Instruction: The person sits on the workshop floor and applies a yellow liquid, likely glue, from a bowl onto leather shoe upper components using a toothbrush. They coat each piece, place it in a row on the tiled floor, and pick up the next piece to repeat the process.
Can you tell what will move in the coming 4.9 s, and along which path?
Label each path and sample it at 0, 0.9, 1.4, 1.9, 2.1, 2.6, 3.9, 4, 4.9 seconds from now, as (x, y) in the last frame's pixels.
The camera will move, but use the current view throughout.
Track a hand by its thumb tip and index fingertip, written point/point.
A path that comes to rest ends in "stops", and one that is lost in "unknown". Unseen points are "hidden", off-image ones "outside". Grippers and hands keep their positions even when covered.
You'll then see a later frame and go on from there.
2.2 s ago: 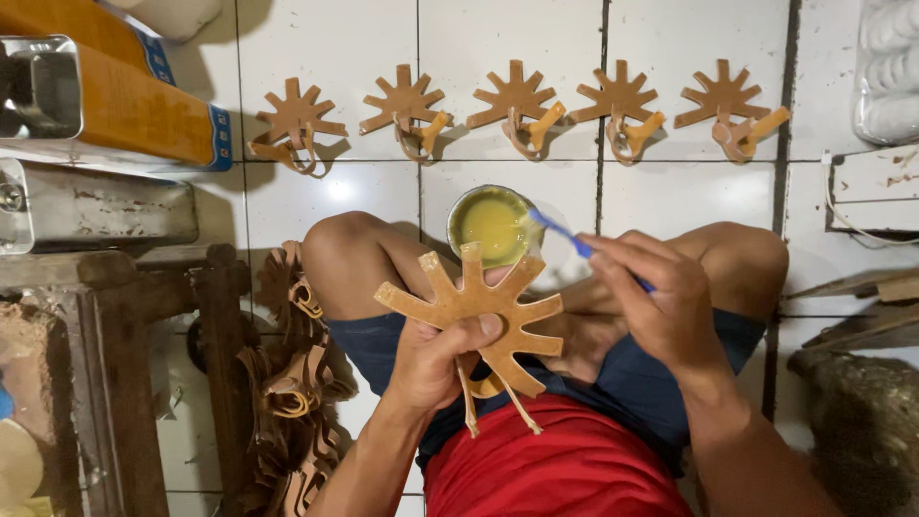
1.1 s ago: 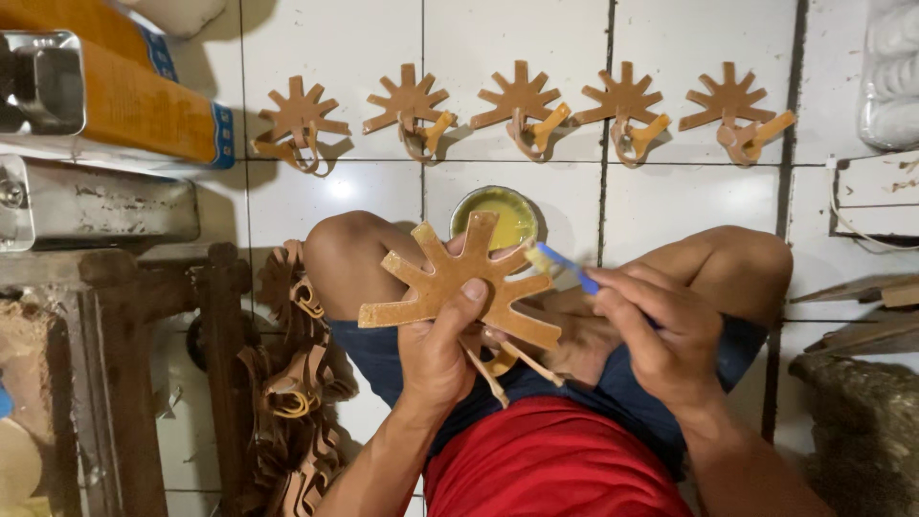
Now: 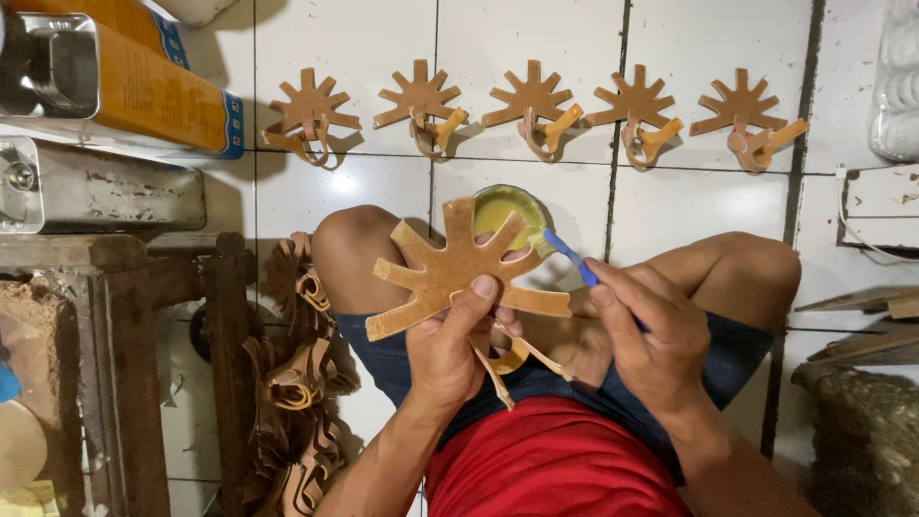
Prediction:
blue toothbrush: (582, 267) (586, 263) (513, 236) (660, 221) (617, 265) (731, 220) (508, 235) (518, 233) (621, 253)
tan sunburst-shaped leather shoe upper: (461, 276) (465, 275) (432, 279) (443, 268) (472, 266) (452, 260) (419, 269) (392, 266) (428, 226)
left hand: (483, 281)/(491, 253) (488, 279)/(511, 254) (443, 289)/(457, 284) (456, 274)/(473, 243) (493, 274)/(504, 236) (470, 267)/(500, 262) (431, 290)/(457, 272) (414, 296)/(433, 273) (527, 251)/(510, 244)
right hand: (601, 289)/(596, 264) (618, 278)/(602, 260) (534, 248)/(517, 230) (668, 247)/(666, 229) (633, 281)/(628, 253) (732, 248)/(716, 235) (523, 246)/(517, 238) (526, 242)/(524, 239) (639, 275)/(633, 249)

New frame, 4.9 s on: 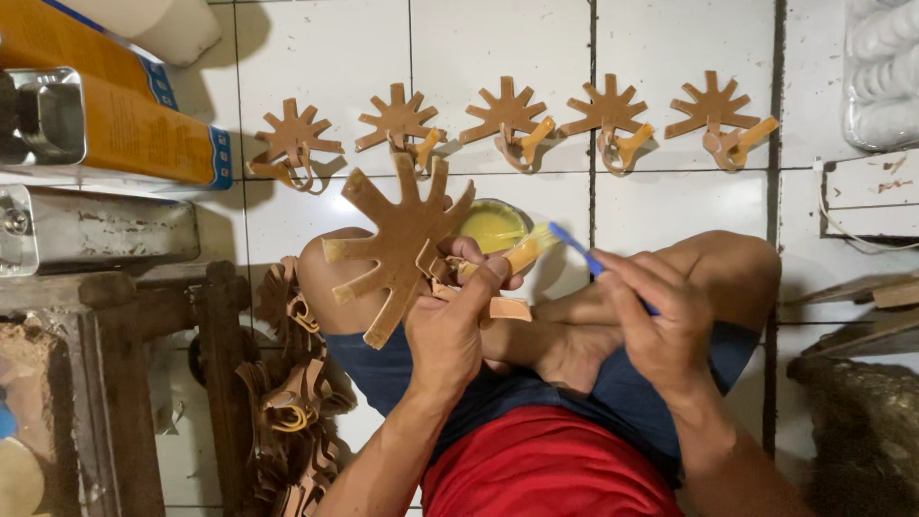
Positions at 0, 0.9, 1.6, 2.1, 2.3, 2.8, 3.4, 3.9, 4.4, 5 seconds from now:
blue toothbrush: (590, 260) (817, 241) (769, 247) (764, 243) (763, 230) (606, 202) (548, 227) (513, 262) (474, 295) (440, 314)
tan sunburst-shaped leather shoe upper: (406, 244) (599, 126) outside outside stops
tan sunburst-shaped leather shoe upper: hidden hidden hidden hidden hidden hidden (291, 396) (253, 389) (443, 338) (436, 326)
left hand: (494, 263)/(479, 258) (595, 129)/(609, 131) outside/(757, 6) outside/(766, 12) (691, 91)/(683, 75) (320, 264)/(323, 251) (272, 365)/(271, 346) (259, 400)/(241, 384) (351, 368)/(298, 344) (396, 309)/(408, 291)
right hand: (608, 280)/(601, 255) (794, 238)/(791, 224) (758, 242)/(764, 229) (754, 237)/(755, 226) (752, 237)/(755, 225) (616, 220)/(610, 204) (556, 237)/(552, 223) (515, 257)/(502, 256) (462, 329)/(450, 317) (438, 315)/(417, 290)

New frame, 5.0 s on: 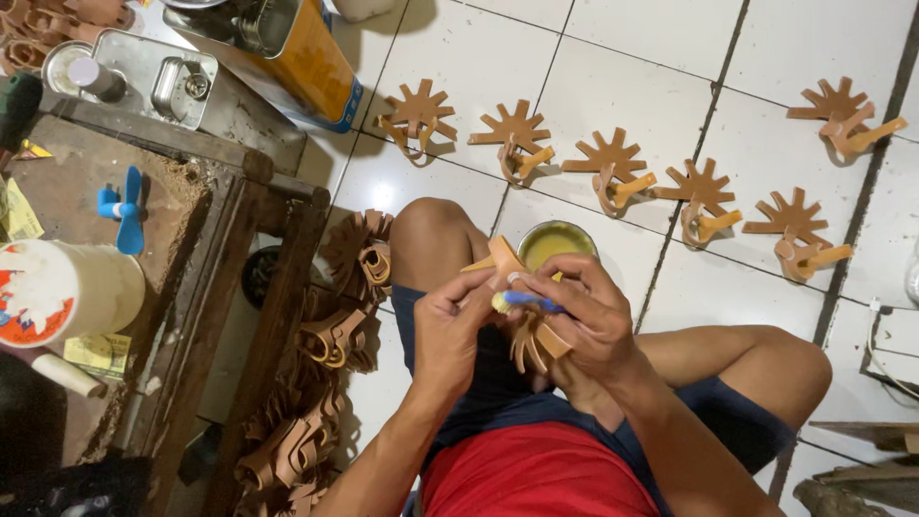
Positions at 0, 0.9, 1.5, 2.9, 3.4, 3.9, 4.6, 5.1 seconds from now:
blue toothbrush: (537, 302) (532, 362) (620, 287) (632, 299) (619, 301) (601, 305) (601, 302) (637, 275)
tan sunburst-shaped leather shoe upper: (526, 312) (513, 374) (567, 356) (584, 333) (577, 334) (574, 346) (573, 338) (563, 353)
left hand: (495, 284)/(506, 274) (496, 293)/(510, 294) (507, 309)/(513, 314) (517, 294)/(521, 297) (527, 302)/(532, 303) (532, 307)/(535, 312) (544, 307)/(555, 307) (552, 322)/(554, 329)
right hand: (532, 303)/(526, 273) (517, 387)/(519, 369) (578, 317)/(578, 300) (590, 313)/(586, 287) (574, 314)/(579, 300) (564, 325)/(578, 295) (565, 325)/(583, 310) (597, 293)/(590, 257)

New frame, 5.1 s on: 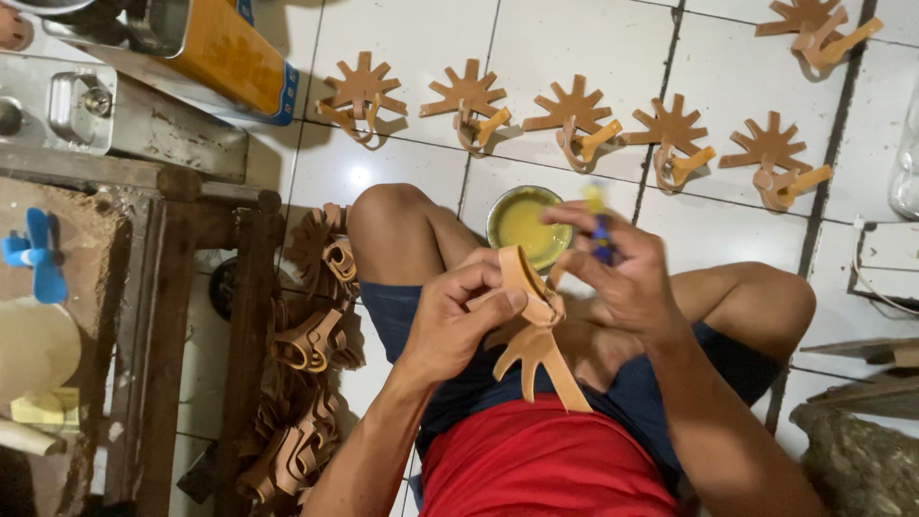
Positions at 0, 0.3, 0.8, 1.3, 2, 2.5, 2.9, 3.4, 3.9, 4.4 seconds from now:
blue toothbrush: (600, 234) (536, 253) (549, 251) (614, 240) (562, 211) (590, 238) (665, 257) (626, 270) (685, 204) (650, 260)
tan sunburst-shaped leather shoe upper: (534, 327) (518, 351) (479, 286) (525, 262) (482, 278) (493, 298) (552, 322) (550, 336) (565, 322) (557, 291)
left hand: (518, 297)/(523, 303) (496, 313)/(502, 314) (448, 277)/(441, 252) (483, 285)/(498, 282) (436, 262)/(433, 240) (453, 273)/(454, 252) (536, 263)/(542, 245) (539, 269)/(548, 246) (540, 284)/(540, 254) (531, 290)/(558, 267)
right hand: (561, 259)/(551, 222) (514, 289)/(511, 277) (518, 252)/(525, 228) (553, 251)/(557, 247) (569, 218)/(557, 218) (614, 260)/(606, 242) (679, 281)/(678, 255) (635, 272)/(629, 242) (697, 227)/(689, 199) (672, 278)/(663, 251)

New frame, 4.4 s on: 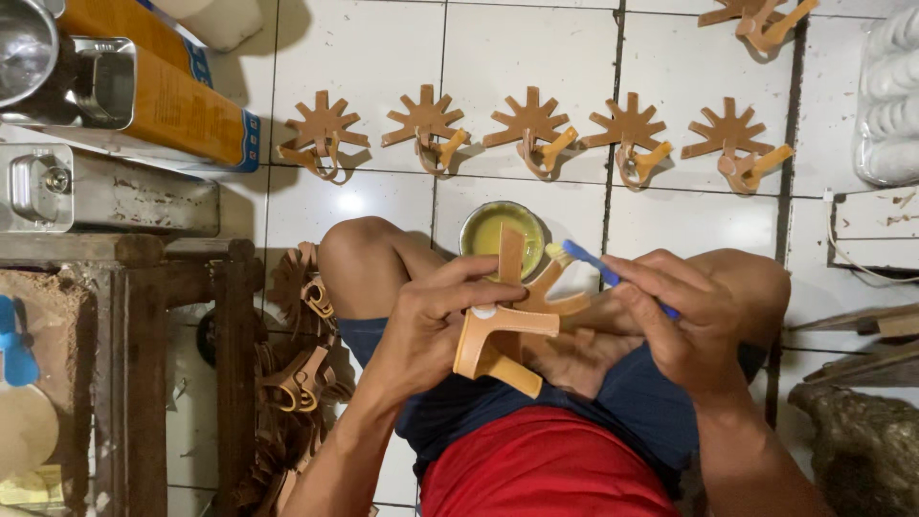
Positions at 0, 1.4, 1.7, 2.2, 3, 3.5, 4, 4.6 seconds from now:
blue toothbrush: (603, 269) (609, 280) (596, 268) (621, 266) (546, 243) (526, 248) (606, 271) (567, 264)
tan sunburst-shaped leather shoe upper: (517, 310) (509, 309) (508, 315) (513, 309) (508, 321) (425, 310) (487, 317) (491, 335)
left hand: (492, 311)/(515, 286) (497, 328)/(510, 291) (500, 340)/(512, 303) (513, 336)/(512, 304) (465, 335)/(494, 305) (433, 311)/(424, 291) (502, 327)/(501, 290) (511, 346)/(511, 299)
right hand: (626, 285)/(614, 259) (628, 295)/(618, 268) (614, 287)/(601, 264) (604, 289)/(591, 267) (541, 277)/(537, 264) (549, 264)/(540, 246) (624, 288)/(615, 261) (591, 275)/(578, 264)

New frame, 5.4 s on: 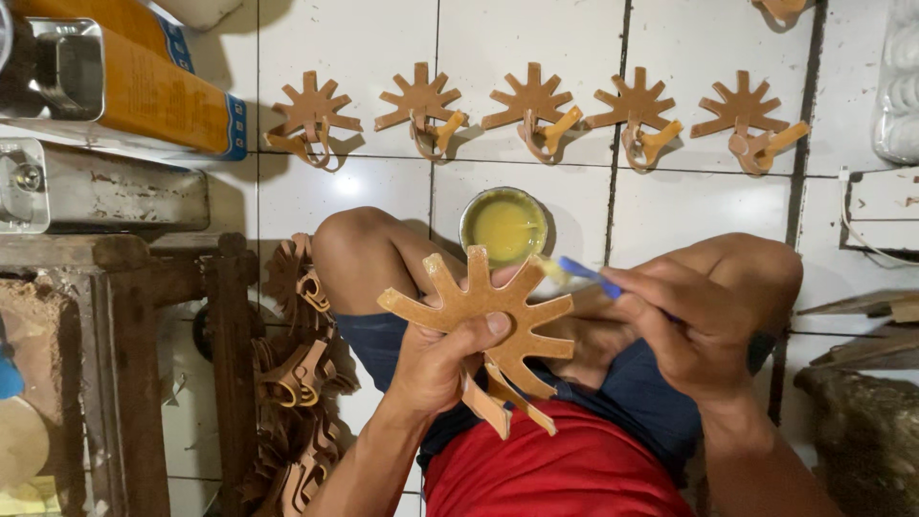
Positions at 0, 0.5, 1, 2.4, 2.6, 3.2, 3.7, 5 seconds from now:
blue toothbrush: (602, 283) (664, 216) (603, 267) (625, 242) (676, 233) (599, 276) (658, 230) (622, 239)
tan sunburst-shaped leather shoe upper: (482, 314) (475, 318) (482, 292) (471, 287) (453, 267) (456, 251) (450, 269) (458, 252)
left hand: (498, 322)/(516, 271) (484, 318)/(499, 267) (487, 291)/(492, 239) (446, 274)/(461, 234) (459, 276)/(469, 226) (469, 264)/(505, 263) (473, 282)/(497, 277) (534, 277)/(521, 272)
right hand: (622, 294)/(611, 268) (689, 236)/(664, 230) (622, 287)/(617, 261) (652, 269)/(639, 250) (692, 259)/(680, 244) (623, 295)/(617, 268) (671, 254)/(660, 230) (647, 263)/(638, 237)

